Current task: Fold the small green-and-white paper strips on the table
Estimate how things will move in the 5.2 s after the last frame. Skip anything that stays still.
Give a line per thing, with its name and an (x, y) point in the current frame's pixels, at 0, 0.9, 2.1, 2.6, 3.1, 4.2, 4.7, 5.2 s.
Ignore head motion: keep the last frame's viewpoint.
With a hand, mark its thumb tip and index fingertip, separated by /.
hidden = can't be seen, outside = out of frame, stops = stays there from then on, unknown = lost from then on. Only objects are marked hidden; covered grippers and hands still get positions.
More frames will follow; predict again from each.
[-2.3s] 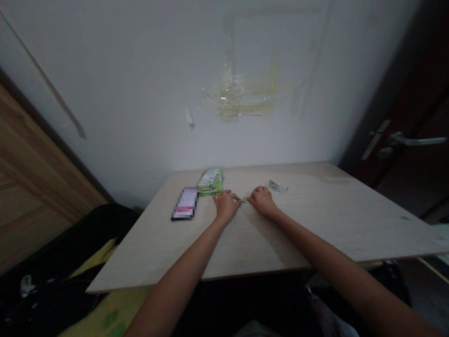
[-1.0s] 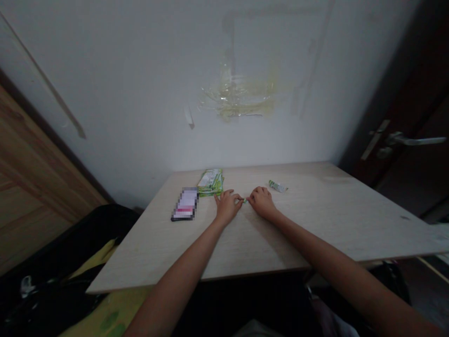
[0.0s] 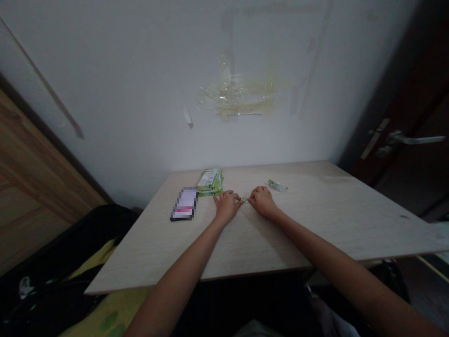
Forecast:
left hand: (242, 201)/(241, 201) (243, 202)/(241, 200) (240, 202)/(240, 202) (239, 203)/(240, 200) (238, 203)/(240, 201) (239, 201)/(240, 203) (240, 202)/(240, 203) (233, 199)/(226, 195)

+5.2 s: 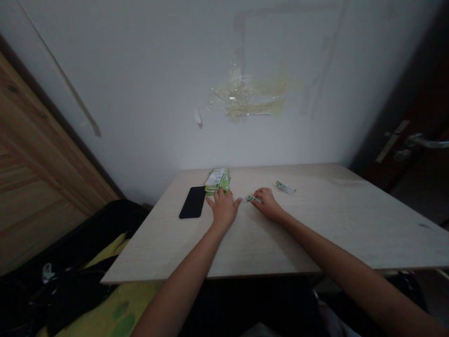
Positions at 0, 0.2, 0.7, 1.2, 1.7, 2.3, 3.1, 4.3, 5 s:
left hand: (240, 199)/(233, 195) (233, 197)/(224, 194) (245, 201)/(240, 199) (246, 205)/(245, 204) (246, 202)/(244, 203) (245, 201)/(243, 203) (244, 200)/(244, 194) unknown

